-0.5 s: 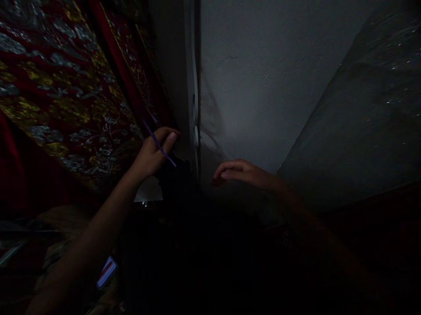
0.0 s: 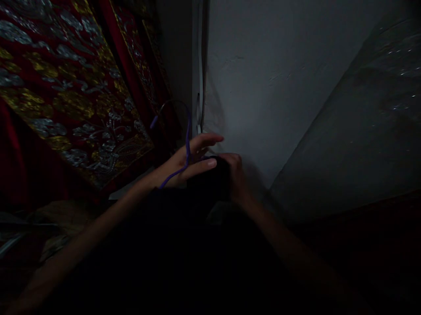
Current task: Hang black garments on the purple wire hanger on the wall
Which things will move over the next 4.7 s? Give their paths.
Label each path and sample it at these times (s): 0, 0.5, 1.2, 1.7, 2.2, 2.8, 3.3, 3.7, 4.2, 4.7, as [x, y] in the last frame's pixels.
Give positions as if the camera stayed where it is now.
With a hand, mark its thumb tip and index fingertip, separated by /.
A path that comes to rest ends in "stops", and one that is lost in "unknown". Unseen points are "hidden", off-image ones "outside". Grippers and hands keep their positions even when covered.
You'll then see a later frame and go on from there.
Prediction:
black short-sleeved garment: [184, 241] [193, 216] [188, 226] [196, 226] [201, 224] [192, 219] [195, 230] [202, 255] [204, 242] [198, 236]
purple wire hanger: [184, 171] [203, 127] [206, 135] stops
left hand: [216, 160]/[223, 142] [171, 174]/[166, 163] [169, 200]/[147, 190] [200, 211]/[203, 212] [206, 187]/[204, 175] unknown
right hand: [214, 179]/[216, 153] [226, 158]/[240, 125] [204, 201]/[204, 216] [201, 204]/[200, 213] [210, 140]/[207, 150] [202, 174]/[200, 183] [217, 193]/[214, 202] [207, 194]/[201, 200] [219, 171]/[214, 166] [238, 162]/[234, 162]

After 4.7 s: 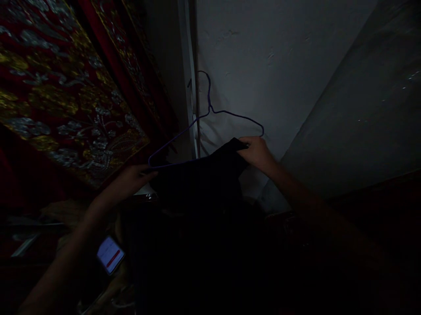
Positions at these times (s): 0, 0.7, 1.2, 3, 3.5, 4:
black short-sleeved garment: [201, 227] [199, 231] [204, 221] [214, 217] [215, 212] [214, 216]
purple wire hanger: [209, 124] [210, 125] [199, 124] [202, 123] [202, 122] [198, 124]
left hand: [160, 177]/[158, 177] [155, 173]/[155, 174] [161, 136]/[172, 130] [164, 138]/[172, 136] [170, 136]/[177, 136] [164, 134]/[171, 134]
right hand: [237, 151]/[233, 151] [240, 156]/[241, 159] [257, 148]/[258, 144] unknown

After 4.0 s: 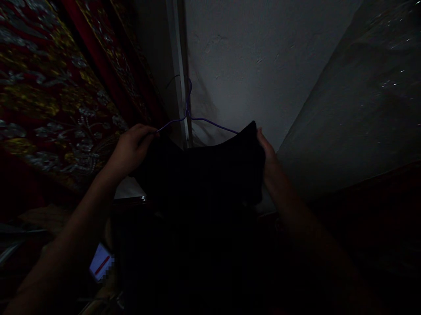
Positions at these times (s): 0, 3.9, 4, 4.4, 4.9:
black short-sleeved garment: [204, 219] [199, 216] [201, 217] [185, 220] [192, 222]
purple wire hanger: [189, 126] [178, 128] stops
left hand: [154, 136]/[161, 136] [178, 175]/[179, 172] [179, 178]/[181, 175] [184, 187]/[185, 184] [189, 209]/[191, 205]
right hand: [254, 127]/[241, 140] [257, 145]/[252, 141] [259, 158]/[261, 154] [184, 191]/[187, 206] [185, 196]/[191, 212]

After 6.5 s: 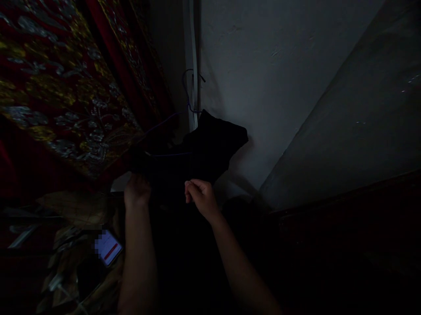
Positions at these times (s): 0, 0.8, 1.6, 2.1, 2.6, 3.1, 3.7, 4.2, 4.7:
black short-sleeved garment: [184, 219] [201, 238] [193, 225] [191, 227] [193, 229] [192, 230] [196, 211] [208, 208] [199, 210]
purple wire hanger: [191, 121] [191, 121] [191, 121] [191, 121] [191, 121] [191, 121] [195, 118] [196, 114] [194, 117]
right hand: [186, 181]/[187, 194] [201, 186]/[199, 190] [219, 147]/[225, 156] [217, 151]/[223, 157] [217, 155]/[218, 162] [215, 155]/[218, 161] [246, 133]/[247, 119] [245, 114]/[241, 129] unknown

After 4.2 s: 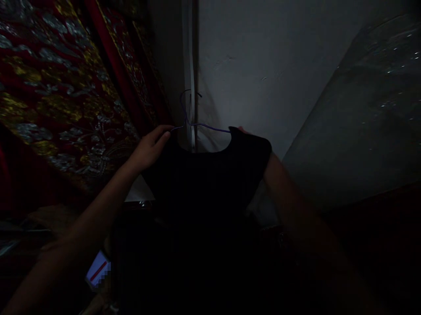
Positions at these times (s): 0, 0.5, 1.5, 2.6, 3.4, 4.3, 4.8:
black short-sleeved garment: [201, 223] [192, 225] [181, 236] [195, 230] [189, 232] [193, 228] [192, 230]
purple wire hanger: [191, 131] [189, 133] [169, 170] [196, 137] stops
left hand: [166, 133]/[172, 130] [155, 138]/[157, 140] [195, 160]/[207, 167] [161, 194]/[155, 188] [170, 205]/[154, 198] [190, 207]/[191, 206] [196, 154]/[196, 158]

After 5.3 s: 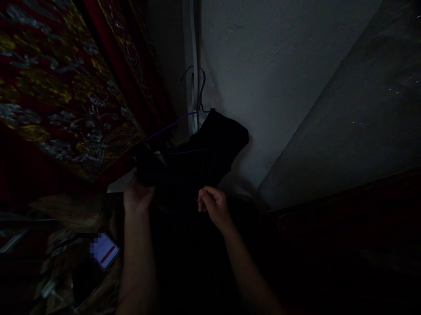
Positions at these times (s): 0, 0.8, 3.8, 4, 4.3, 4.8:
black short-sleeved garment: [187, 219] [209, 240] [182, 234] [181, 233] [181, 231] [200, 214]
purple wire hanger: [198, 120] [198, 120] [169, 159] [164, 153] [156, 144] [192, 115]
left hand: [138, 170]/[141, 164] [198, 188]/[207, 185] [177, 166]/[184, 166] unknown
right hand: [199, 189]/[199, 201] [208, 182]/[198, 182] [204, 236]/[200, 226] [212, 176]/[208, 163] [219, 150]/[218, 157] [253, 121]/[250, 128]

